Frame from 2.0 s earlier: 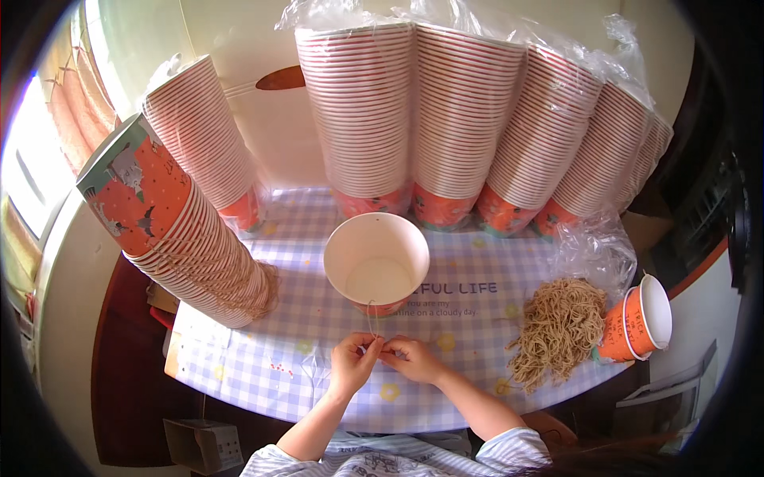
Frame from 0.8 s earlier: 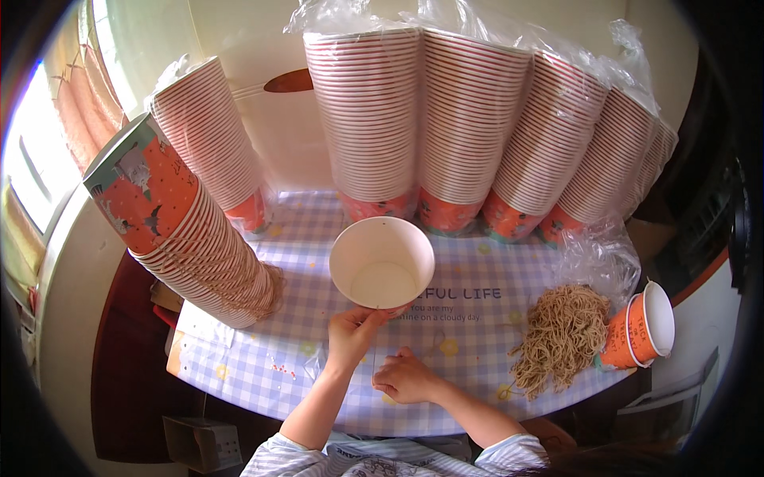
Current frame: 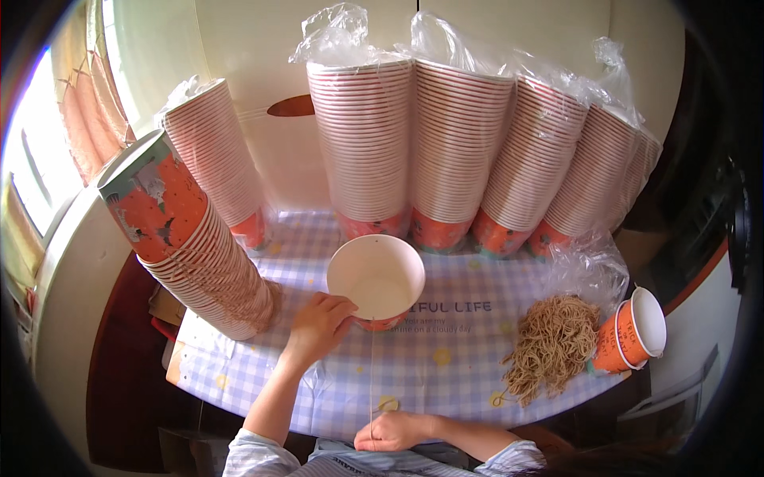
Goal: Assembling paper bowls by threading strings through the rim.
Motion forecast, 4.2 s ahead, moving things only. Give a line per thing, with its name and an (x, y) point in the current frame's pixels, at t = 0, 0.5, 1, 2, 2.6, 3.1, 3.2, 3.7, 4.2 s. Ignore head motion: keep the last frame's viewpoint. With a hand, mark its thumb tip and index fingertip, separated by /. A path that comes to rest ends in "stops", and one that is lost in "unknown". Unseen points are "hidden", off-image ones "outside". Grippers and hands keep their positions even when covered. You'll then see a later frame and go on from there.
orange paper bowl with white inside: (376, 281) (410, 296) (412, 298) (435, 305) (463, 304) stops
piece of tan twine: (371, 367) (453, 392) (431, 357) (451, 328) (481, 328) stops
left hand: (346, 317)/(353, 305) (431, 338)/(432, 336) (425, 368)/(434, 349) (379, 283)/(381, 282) (407, 310)/(408, 305) (415, 313)/(412, 311) (415, 313)/(413, 310) (419, 313)/(415, 311) (421, 310)/(419, 307)
right hand: (362, 447)/(363, 448) (431, 461)/(408, 460) (510, 320)/(477, 344) (401, 303)/(407, 279) (432, 304)/(427, 297) (434, 306)/(432, 299) stops

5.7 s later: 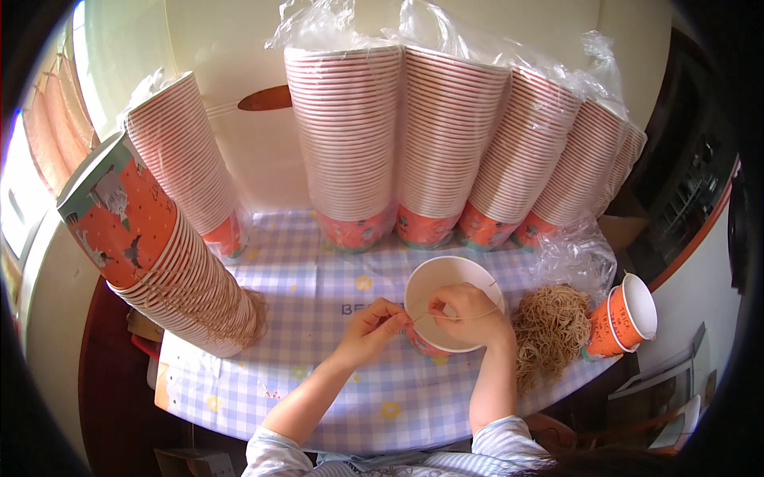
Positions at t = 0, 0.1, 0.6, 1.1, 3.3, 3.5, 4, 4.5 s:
piece of tan twine: (460, 318) (464, 313) (457, 291) (453, 288) (412, 313) (413, 313) (420, 316) (420, 316)
left hand: (403, 319)/(407, 321) (399, 314)/(407, 316) (409, 319)/(416, 314) (414, 324)/(418, 318) (397, 313)/(395, 309) (393, 316)/(397, 305) (406, 322)/(409, 312) (410, 325)/(412, 320)
right hand: (434, 314)/(436, 307) (434, 319)/(434, 312) (437, 328)/(436, 320) (437, 320)/(438, 313) (413, 320)/(416, 312) (418, 315)/(419, 311) (418, 321)/(419, 313) (419, 321)/(420, 314)

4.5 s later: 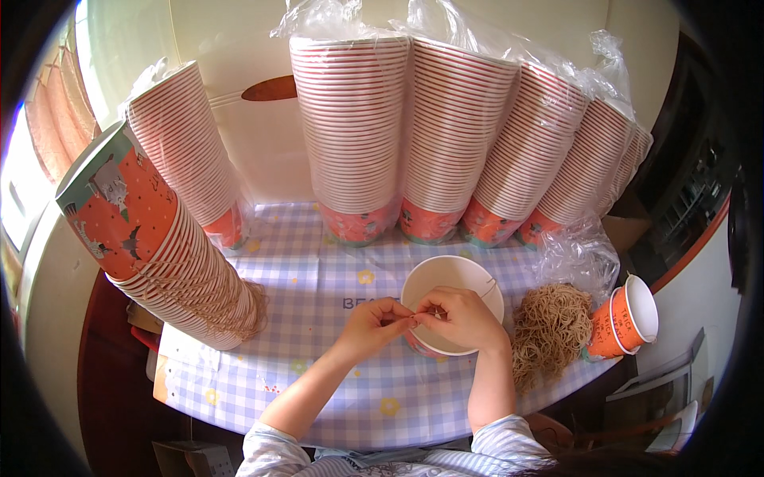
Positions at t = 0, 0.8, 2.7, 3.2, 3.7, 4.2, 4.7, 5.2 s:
right hand: (421, 317)/(423, 310) (421, 317)/(420, 309) (423, 319)/(421, 311) (421, 322)/(420, 315) (417, 321)/(423, 313) (413, 315)/(411, 299) (416, 314)/(415, 306) (413, 313)/(414, 305)

